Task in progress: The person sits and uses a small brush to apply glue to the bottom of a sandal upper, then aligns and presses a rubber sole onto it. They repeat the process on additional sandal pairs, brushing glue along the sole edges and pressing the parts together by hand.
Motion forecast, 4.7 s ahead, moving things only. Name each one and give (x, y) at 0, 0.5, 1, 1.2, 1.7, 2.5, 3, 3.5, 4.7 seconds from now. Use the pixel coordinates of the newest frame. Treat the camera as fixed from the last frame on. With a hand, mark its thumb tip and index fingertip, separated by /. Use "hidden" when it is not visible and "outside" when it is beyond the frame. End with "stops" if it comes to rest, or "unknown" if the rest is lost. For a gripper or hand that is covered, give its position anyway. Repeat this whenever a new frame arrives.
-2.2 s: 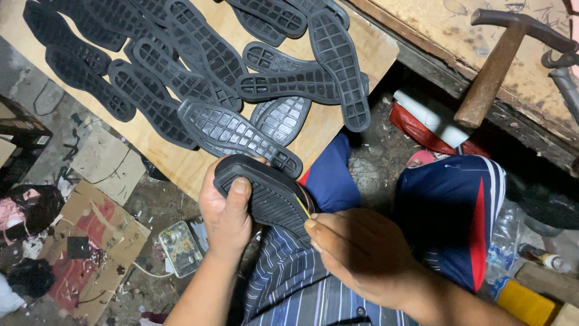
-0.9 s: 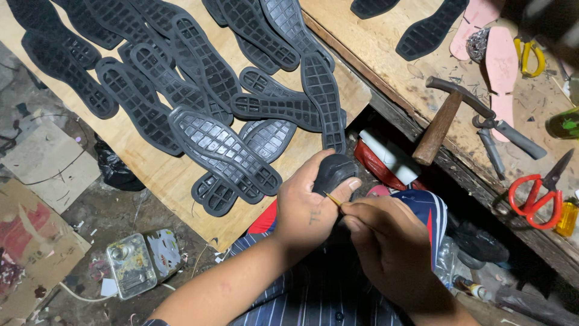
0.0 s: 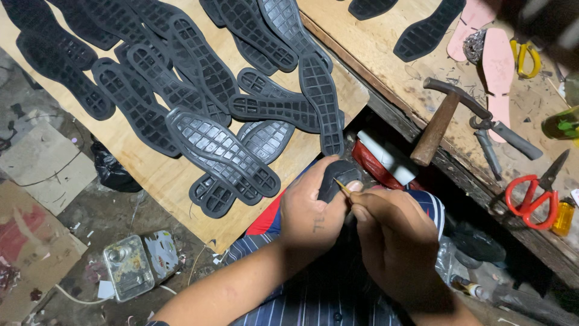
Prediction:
thin yellow brush: (347, 192) (371, 202) (352, 194) (350, 196) (391, 191) hidden hidden hidden (422, 250)
black ribbed rubber sole: (341, 184) (344, 186) (344, 185) (344, 185) (336, 202) (363, 223) (355, 214) (355, 213) (364, 247)
black sandal upper with brown strap and pink bottom: (338, 168) (341, 170) (342, 168) (343, 168) (332, 177) (347, 208) (347, 229) (347, 228) (357, 226)
left hand: (353, 185)/(341, 159) (352, 189)/(348, 165) (360, 187)/(353, 166) (360, 184)/(351, 164) (352, 205)/(343, 169) (329, 271)/(334, 217) (320, 238)/(334, 205) (322, 229)/(334, 202) (359, 258)/(356, 212)
right hand: (358, 207)/(359, 198) (371, 202)/(370, 195) (368, 209)/(368, 198) (364, 215)/(362, 205) (379, 197)/(376, 174) (411, 196)/(405, 202) (405, 207)/(400, 214) (405, 210)/(401, 214) (407, 248)/(410, 230)

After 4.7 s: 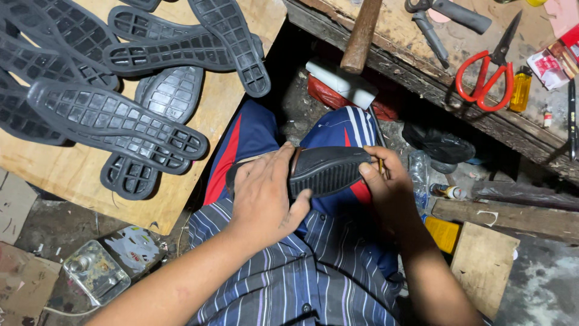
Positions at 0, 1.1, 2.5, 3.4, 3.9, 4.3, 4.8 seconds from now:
thin yellow brush: (381, 167) (310, 181) (378, 170) (337, 178) (356, 174) (369, 173) hidden
black ribbed rubber sole: (315, 181) (307, 178) (322, 180) (320, 179) (324, 179) (325, 179) (309, 197)
black sandal upper with brown strap and pink bottom: (303, 161) (300, 161) (321, 161) (320, 161) (326, 160) (327, 160) (302, 169)
left hand: (305, 194)/(287, 144) (312, 188)/(289, 146) (340, 183)/(321, 149) (336, 182)/(322, 151) (342, 182)/(322, 152) (341, 182)/(322, 153) (265, 176)/(270, 148)
right hand: (365, 170)/(366, 150) (322, 190)/(316, 181) (353, 180)/(362, 155) (351, 188)/(345, 183) (368, 190)/(366, 184) (384, 188)/(380, 182) (368, 200)/(367, 187)

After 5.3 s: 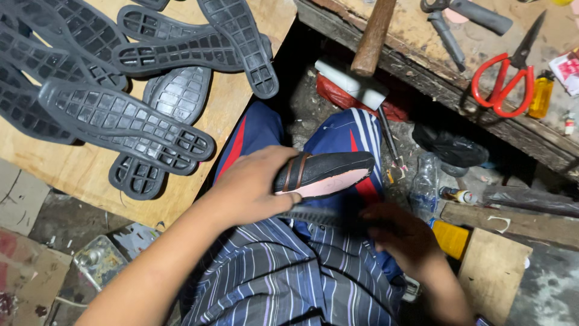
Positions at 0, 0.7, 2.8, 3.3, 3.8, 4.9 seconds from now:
black sandal upper with brown strap and pink bottom: (303, 175) (292, 94) hidden hidden hidden hidden
black ribbed rubber sole: (244, 38) (244, 38) (244, 38) (244, 38) (244, 38) (237, 25)
black sandal upper with brown strap and pink bottom: hidden hidden hidden hidden (174, 139) (186, 139)
left hand: (290, 201)/(294, 156) (302, 95)/(298, 71) unknown
right hand: (374, 233)/(368, 217) (431, 192)/(434, 180) unknown

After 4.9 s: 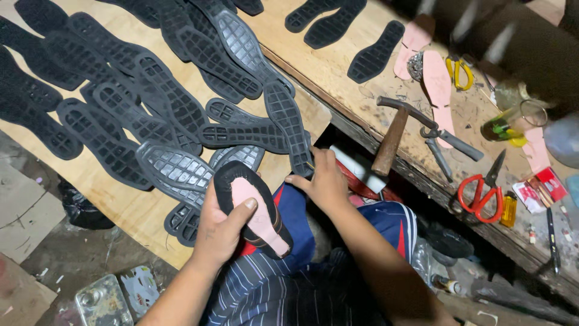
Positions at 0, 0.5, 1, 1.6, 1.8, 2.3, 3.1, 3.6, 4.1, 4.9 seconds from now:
thin yellow brush: (311, 166) hidden hidden hidden hidden (315, 212) (316, 211) (328, 218) (321, 233) (361, 202)
black ribbed rubber sole: (289, 125) (284, 136) (276, 207) (263, 209) (260, 204) (255, 171) (259, 174) (265, 162) (263, 168) (299, 206)
black sandal upper with brown strap and pink bottom: (252, 208) (250, 199) (243, 210) (244, 227) (252, 231) (251, 192) (254, 194) (281, 166) (280, 167) (275, 222)
left hand: (250, 200)/(246, 173) (215, 159)/(245, 152) (218, 175)/(242, 170) (233, 185)/(243, 162) (247, 183)/(241, 159) (234, 141)/(231, 133) (255, 157)/(245, 136) (288, 184)/(261, 157) (281, 184)/(265, 160) (306, 257)/(296, 188)
right hand: (292, 182)/(315, 151) (333, 195)/(305, 179) (317, 242)/(299, 236) (311, 243)/(295, 238) (310, 244)/(297, 231) (291, 222)/(302, 188) (298, 217)/(296, 199) (302, 232)/(307, 197) (289, 237)/(308, 201) (337, 200)/(341, 172)

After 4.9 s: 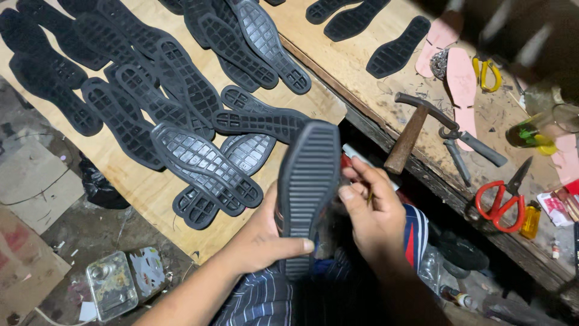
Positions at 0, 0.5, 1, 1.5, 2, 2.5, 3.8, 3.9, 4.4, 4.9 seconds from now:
thin yellow brush: (370, 197) (356, 204) (339, 212) (319, 222) (311, 229) (310, 205) (347, 217) (347, 208) (342, 216) (332, 222)
black ribbed rubber sole: (306, 195) (337, 218) (325, 247) (269, 184) (268, 184) (278, 188) (271, 163) (271, 161) (266, 154) (266, 152)
black sandal upper with brown strap and pink bottom: (280, 210) (307, 218) (309, 223) (297, 183) (298, 187) (304, 196) (254, 177) (253, 173) (248, 168) (248, 166)
left hand: (308, 247)/(304, 178) (313, 279)/(310, 198) (309, 287)/(304, 203) (295, 231)/(291, 175) (298, 236)/(289, 176) (303, 243)/(288, 177) (292, 190)/(284, 162) (292, 181)/(284, 160) (288, 172)/(276, 155) (289, 171)/(270, 151)
right hand: (345, 194)/(352, 165) (363, 217)/(373, 187) (361, 241)/(372, 213) (339, 260)/(338, 240) (321, 260)/(322, 248) (315, 244)/(317, 226) (336, 217)/(335, 214) (339, 209)/(336, 208) (334, 216)/(333, 215) (325, 223)/(322, 221)

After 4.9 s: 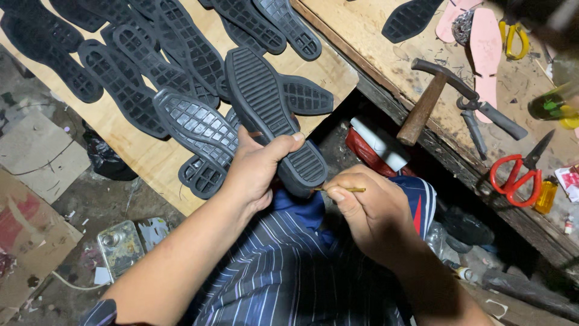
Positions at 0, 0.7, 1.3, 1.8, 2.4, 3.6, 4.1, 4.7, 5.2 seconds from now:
thin yellow brush: (342, 189) (311, 186) (342, 186) (294, 175) (332, 189) hidden (313, 181) (323, 185) (325, 177)
black ribbed rubber sole: (274, 118) (271, 114) (280, 129) (293, 130) (295, 166) (289, 181) (285, 181) (296, 191) (295, 188)
black sandal upper with brown strap and pink bottom: (255, 132) (250, 129) (261, 140) (274, 146) (272, 175) (282, 151) (276, 152) (296, 164) (294, 162)
left hand: (299, 137)/(278, 118) (304, 142)/(269, 118) (305, 154)/(273, 130) (313, 173)/(281, 125) (294, 212)/(285, 151) (295, 178)/(288, 150) (291, 177)/(286, 152) (307, 191)/(304, 163) (305, 189)/(298, 160)
right hand: (335, 191)/(332, 189) (305, 194)/(304, 183) (339, 188)/(335, 179) (310, 195)/(307, 184) (305, 193)/(311, 179) (287, 221)/(318, 172) (292, 223)/(317, 170) (351, 209)/(347, 197) (344, 202)/(344, 193)

